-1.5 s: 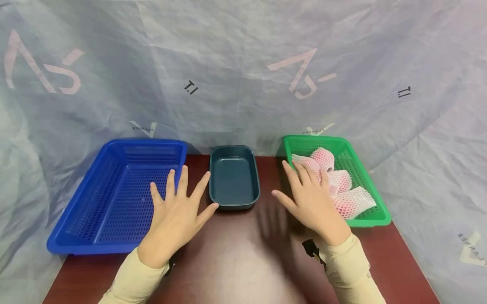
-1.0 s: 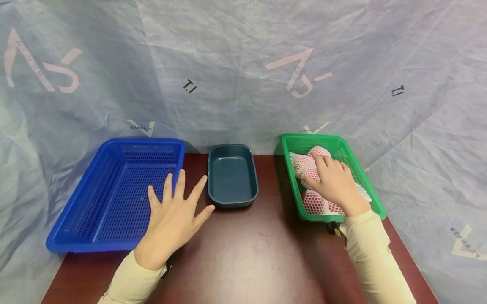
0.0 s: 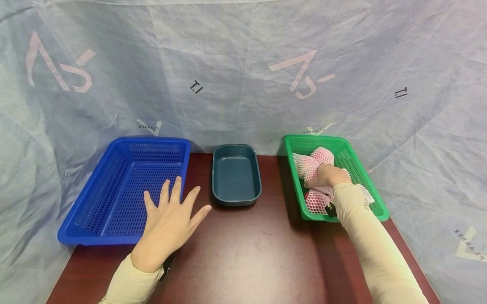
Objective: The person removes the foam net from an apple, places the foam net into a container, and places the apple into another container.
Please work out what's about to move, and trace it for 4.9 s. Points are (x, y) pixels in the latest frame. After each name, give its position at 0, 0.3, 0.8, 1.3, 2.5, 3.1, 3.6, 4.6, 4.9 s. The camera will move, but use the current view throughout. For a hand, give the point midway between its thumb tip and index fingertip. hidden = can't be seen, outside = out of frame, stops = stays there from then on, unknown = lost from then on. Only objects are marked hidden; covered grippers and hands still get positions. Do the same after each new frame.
red apple: (321, 185) (322, 183) (316, 172) (293, 189) (241, 208) (233, 211) (229, 210) (218, 213) (213, 216)
white foam net: (323, 187) (324, 186) (317, 172) (294, 189) (244, 209) (240, 211) (239, 209) (239, 153) (234, 152)
left hand: (204, 197) (201, 199) (204, 200) (209, 198) (236, 211) (230, 213) (226, 211) (217, 216) (212, 219)
right hand: (315, 184) (319, 178) (317, 171) (294, 190) (242, 208) (246, 208) (256, 202) (253, 147) (245, 147)

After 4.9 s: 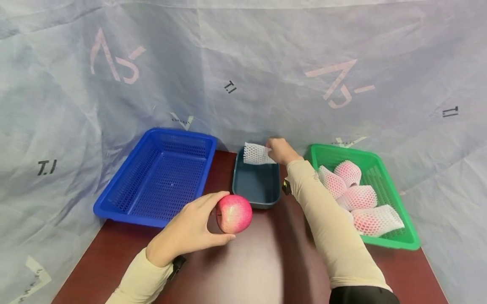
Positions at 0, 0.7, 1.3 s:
right hand: (270, 150) (269, 152) (279, 163)

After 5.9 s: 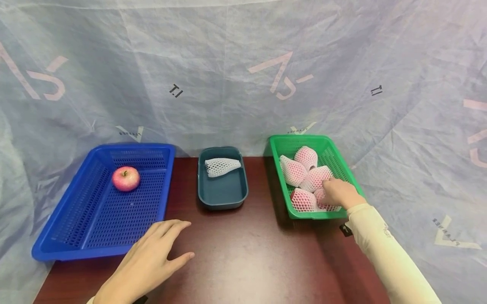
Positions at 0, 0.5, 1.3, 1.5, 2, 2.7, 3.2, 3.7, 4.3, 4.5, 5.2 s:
red apple: (327, 198) (328, 197) (325, 185) (307, 190) (258, 204) (223, 223) (215, 228) (202, 225) (198, 233) (190, 232) (180, 239)
white foam net: (330, 198) (329, 197) (325, 185) (308, 190) (261, 205) (228, 222) (221, 226) (217, 222) (227, 217) (234, 211) (221, 154)
left hand: (191, 239) (190, 241) (192, 237) (191, 237) (208, 230) (222, 225) (218, 229) (205, 227) (201, 235) (191, 234) (181, 240)
right hand: (324, 198) (327, 207) (326, 188) (309, 192) (259, 207) (221, 223) (217, 225) (238, 215) (251, 208) (257, 200) (236, 151)

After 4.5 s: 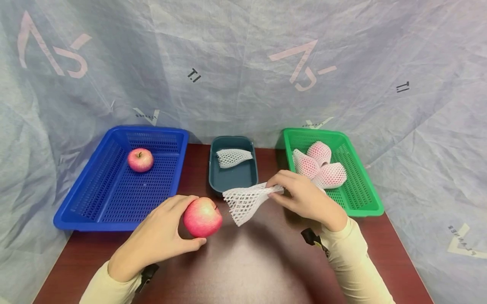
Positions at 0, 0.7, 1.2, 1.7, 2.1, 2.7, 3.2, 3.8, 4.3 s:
red apple: (202, 218) (192, 223) (176, 225) (178, 223) (183, 219) (185, 217) (161, 157) (166, 155) (167, 159)
white foam net: (247, 202) (234, 144) (231, 150) (231, 147) (234, 145) stops
left hand: (202, 221) (191, 225) (179, 228) (180, 225) (183, 221) (185, 217) (161, 161) (162, 158) (163, 156)
right hand: (269, 193) (250, 142) (245, 146) (249, 142) (262, 165) (268, 199) (266, 213) (269, 226) (269, 225)

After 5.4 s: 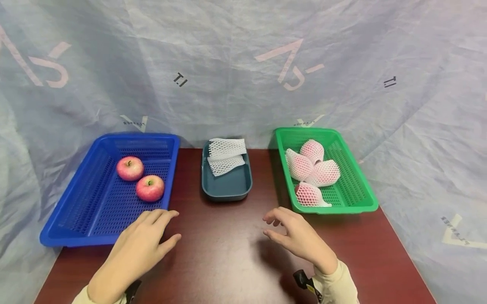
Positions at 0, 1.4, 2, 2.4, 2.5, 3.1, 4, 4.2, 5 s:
red apple: (307, 194) (307, 194) (306, 192) (312, 185) (313, 184) (287, 214) (248, 228) (237, 229) (219, 232)
white foam net: (310, 195) (310, 195) (307, 192) (313, 185) (314, 184) (291, 213) (251, 225) (242, 226) (224, 233)
left hand: (178, 224) (177, 230) (177, 231) (177, 230) (178, 230) (182, 231) (217, 227) (221, 228) (214, 232)
right hand: (265, 228) (307, 195) (308, 194) (315, 185) (316, 184) (292, 215) (249, 225) (240, 226) (223, 232)

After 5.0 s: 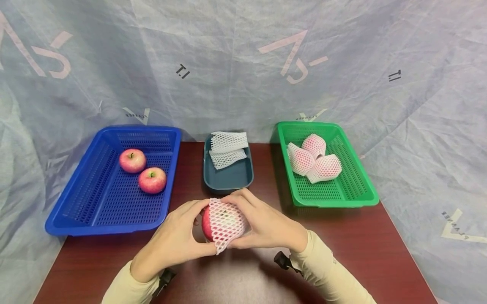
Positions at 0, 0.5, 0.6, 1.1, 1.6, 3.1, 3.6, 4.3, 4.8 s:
red apple: (221, 222) (211, 222) (210, 222) (195, 220) (189, 222) (182, 221) (180, 217) (126, 177) (125, 186)
white foam net: (226, 224) (222, 223) (224, 222) (237, 213) (228, 172) stops
left hand: (216, 224) (206, 224) (206, 225) (192, 222) (187, 224) (180, 223) (175, 218) (124, 182) (119, 185)
right hand: (225, 223) (241, 217) (244, 217) (259, 209) (247, 170) (252, 189) (256, 210) (263, 215) (266, 217)

